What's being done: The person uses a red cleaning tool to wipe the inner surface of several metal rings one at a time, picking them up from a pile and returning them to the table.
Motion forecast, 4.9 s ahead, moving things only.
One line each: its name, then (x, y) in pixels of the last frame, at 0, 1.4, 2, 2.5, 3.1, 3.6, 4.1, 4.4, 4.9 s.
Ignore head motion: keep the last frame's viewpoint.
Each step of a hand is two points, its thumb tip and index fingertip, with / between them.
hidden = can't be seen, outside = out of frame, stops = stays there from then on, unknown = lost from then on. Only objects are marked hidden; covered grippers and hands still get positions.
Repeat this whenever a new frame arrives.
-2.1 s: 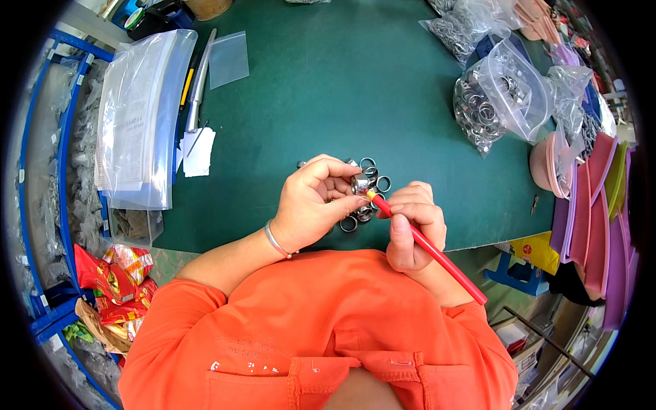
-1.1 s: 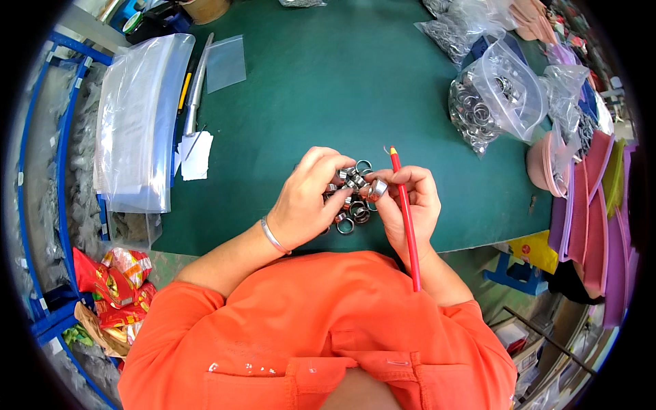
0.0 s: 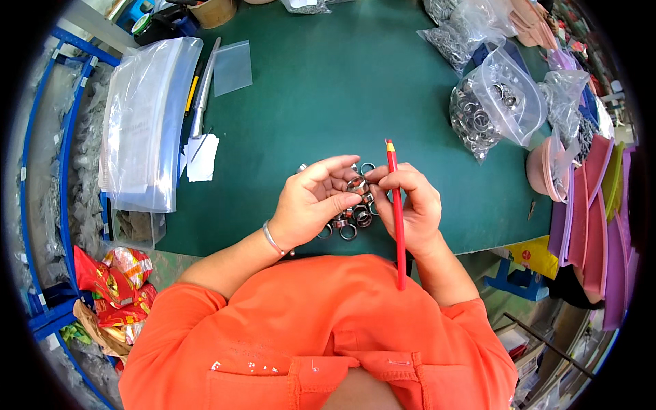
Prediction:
red pencil-like tool with yellow tip: (398, 214) (424, 242) (417, 249) (389, 233) (492, 173) (391, 213) (418, 225) (399, 218) (427, 245)
silver metal ring: (357, 184) (359, 197) (354, 198) (361, 196) hidden hidden hidden hidden hidden
silver metal ring: hidden hidden hidden hidden (352, 166) (368, 193) (361, 191) (368, 197) (363, 193)
left hand: (355, 197)/(357, 164) (361, 210)/(359, 182) (357, 210)/(355, 187) (354, 207)/(357, 182) (348, 169)/(347, 165) (360, 205)/(364, 172) (361, 204)/(359, 176) (366, 213)/(361, 187) (361, 207)/(362, 179)
right hand: (372, 188)/(381, 181) (391, 211)/(394, 197) (377, 217)/(384, 215) (363, 207)/(376, 201) (490, 125)/(496, 125) (374, 190)/(383, 189) (388, 195)/(397, 178) (371, 196)/(382, 191) (389, 216)/(403, 206)

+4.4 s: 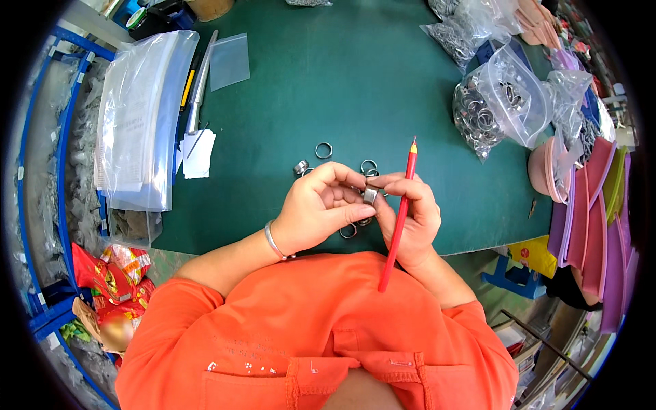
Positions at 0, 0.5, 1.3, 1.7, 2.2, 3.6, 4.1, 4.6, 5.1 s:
red pencil-like tool with yellow tip: (400, 217) (428, 247) (426, 244) (504, 165) (399, 196) (433, 229) (423, 243) (393, 228) (411, 224)
silver metal ring: (369, 196) (363, 192) (362, 194) (513, 115) hidden hidden hidden hidden hidden
silver metal ring: (324, 151) (324, 151) (324, 151) (329, 150) (348, 164) (357, 185) (358, 191) (357, 191) (377, 194)
left hand: (366, 212)/(361, 185) (362, 206)/(362, 176) (358, 210)/(359, 183) (327, 161)/(333, 144) (346, 176)/(351, 153) (356, 200)/(357, 169) (357, 205)/(358, 177) (351, 203)/(356, 178) (341, 197)/(347, 178)
right hand: (372, 195)/(384, 190) (391, 216)/(405, 207) (381, 215)/(394, 210) (494, 129)/(504, 130) (378, 174)/(389, 168) (401, 199)/(410, 181) (379, 208)/(391, 211) (360, 205)/(378, 190) (377, 194)/(394, 180)

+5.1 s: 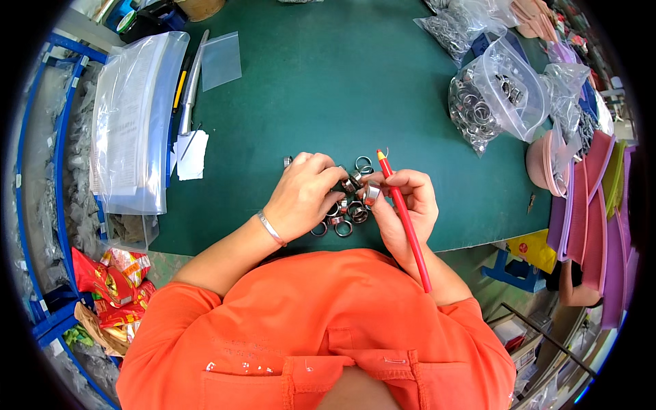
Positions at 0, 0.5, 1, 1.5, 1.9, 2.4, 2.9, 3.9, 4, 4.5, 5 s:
red pencil-like tool with yellow tip: (407, 221) (442, 200) (463, 180) (392, 215) (424, 244) (412, 247) (408, 219) (433, 195) (396, 215) (380, 224) (401, 220)
silver metal ring: (371, 192) (415, 165) hidden hidden hidden hidden hidden hidden hidden hidden hidden
silver metal ring: hidden (328, 173) (345, 169) (355, 185) (353, 184) (353, 189) (374, 191) hidden hidden hidden hidden
silver metal ring: hidden hidden hidden hidden hidden hidden hidden (336, 196) (345, 190) stops
left hand: (336, 194)/(341, 175) (328, 177)/(328, 153) (333, 169)/(333, 157) (354, 200)/(354, 164) (354, 199)/(354, 172) (352, 204)/(352, 177) (340, 199)/(341, 175) (327, 196)/(332, 190) (331, 190)/(336, 184) (347, 188)/(353, 175) (350, 201)/(349, 174)
right hand: (372, 191)/(389, 177) (420, 158)/(442, 148) (439, 137)/(449, 120) (373, 179)/(376, 170) (385, 211)/(391, 206) (366, 214)/(372, 210) (371, 187)/(389, 175) (411, 156)/(422, 149) (360, 191)/(374, 177) (348, 202)/(355, 197) (368, 190)/(376, 186)

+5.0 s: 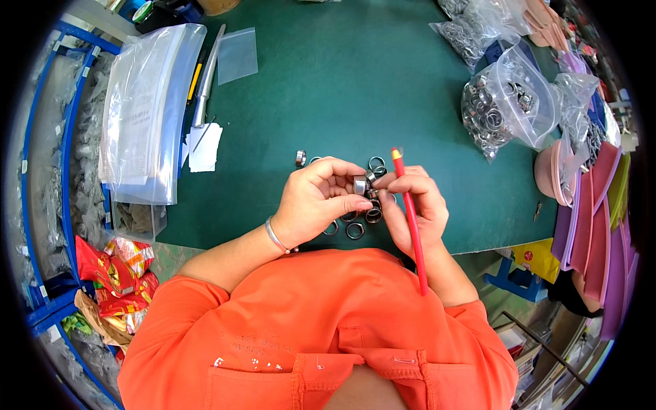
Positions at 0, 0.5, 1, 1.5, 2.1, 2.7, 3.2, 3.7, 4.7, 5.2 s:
red pencil-like tool with yellow tip: (412, 221) (404, 224) (426, 237) (427, 244) (391, 232) (515, 173) (380, 207) (387, 209) (425, 237) (402, 219)
silver metal ring: (360, 186) (369, 193) (363, 188) (362, 191) (363, 190) (530, 117) hidden hidden hidden hidden
silver metal ring: (300, 158) (300, 158) (300, 158) (300, 158) (300, 158) (301, 154) (352, 170) (362, 185) stops
left hand: (363, 200)/(363, 174) (363, 208)/(360, 182) (367, 204)/(363, 178) (364, 204)/(360, 182) (360, 203)/(361, 180) (307, 156)/(301, 145) (348, 178)/(345, 165) (361, 202)/(364, 183) (356, 200)/(356, 175) (358, 200)/(358, 177)
right hand: (381, 190)/(390, 186) (371, 191)/(386, 186) (396, 200)/(400, 182) (384, 210)/(391, 208) (364, 203)/(377, 193) (521, 122)/(531, 125) (357, 183)/(372, 173) (370, 179)/(383, 181) (380, 201)/(387, 198) (371, 188)/(386, 182)

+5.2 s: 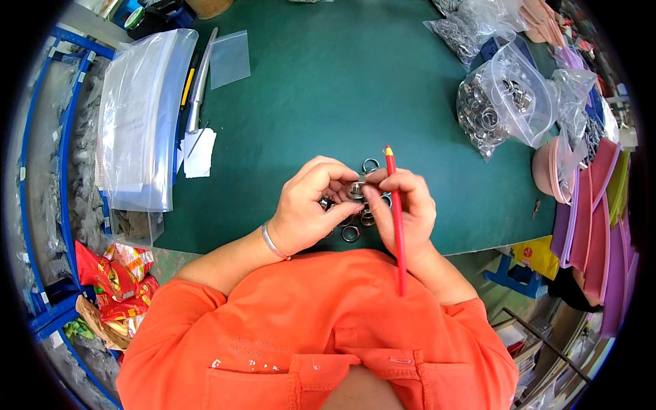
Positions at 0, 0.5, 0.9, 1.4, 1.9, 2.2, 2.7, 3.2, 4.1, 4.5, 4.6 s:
red pencil-like tool with yellow tip: (398, 221) (414, 218) (456, 199) (442, 202) (402, 221) (426, 247) (409, 246) (416, 248) (409, 221) (416, 224) (416, 226)
silver metal ring: (357, 190) (379, 189) (438, 154) hidden hidden hidden hidden hidden hidden hidden hidden
silver metal ring: hidden hidden (344, 182) (355, 183) (360, 188) (359, 187) (357, 190) (354, 188) (375, 188) (381, 191) (385, 193)
left hand: (353, 203)/(353, 179) (338, 202)/(342, 179) (346, 193)/(341, 190) (355, 198)/(355, 166) (360, 203)/(362, 172) (360, 205)/(361, 173) (359, 204)/(359, 178) (358, 201)/(354, 178) (351, 204)/(353, 176) (341, 201)/(345, 193) (344, 198)/(346, 191)
right hand: (366, 191)/(380, 185) (382, 186)/(399, 175) (449, 151)/(467, 150) (430, 157)/(437, 157) (371, 192)/(380, 177) (390, 207)/(392, 197) (374, 211)/(383, 193) (376, 209)/(382, 207) (372, 189)/(387, 177) (383, 190)/(403, 178) (385, 193)/(406, 181)

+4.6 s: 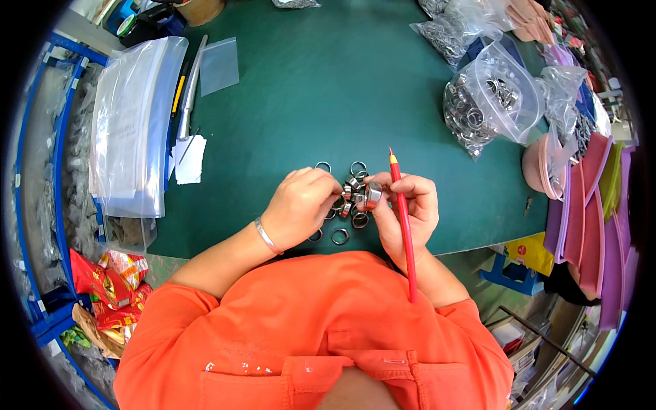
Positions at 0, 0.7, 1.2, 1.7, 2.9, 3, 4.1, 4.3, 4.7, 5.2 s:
red pencil-like tool with yellow tip: (405, 227) (509, 159) (396, 219) (423, 229) (419, 244) (417, 245) (483, 169) (509, 143) (389, 218) (396, 220)
silver metal ring: hidden (347, 182) (361, 188) (351, 189) (351, 195) (351, 195) hidden hidden hidden hidden
left hand: (334, 201)/(335, 194) (336, 194)/(336, 183) (347, 205)/(342, 175) (349, 204)/(352, 175) (348, 211)/(349, 182) (348, 211)/(349, 182) (321, 214)/(325, 190) (322, 216)/(326, 198) (339, 203)/(346, 181) (345, 200)/(343, 167)
right hand: (373, 194)/(393, 182) (509, 104)/(520, 101) (361, 184)/(374, 177) (393, 188)/(393, 174) (383, 214)/(385, 207) (382, 214)/(385, 209) (477, 125)/(486, 123) (515, 104)/(521, 101) (353, 187)/(362, 182) (369, 189)/(368, 184)

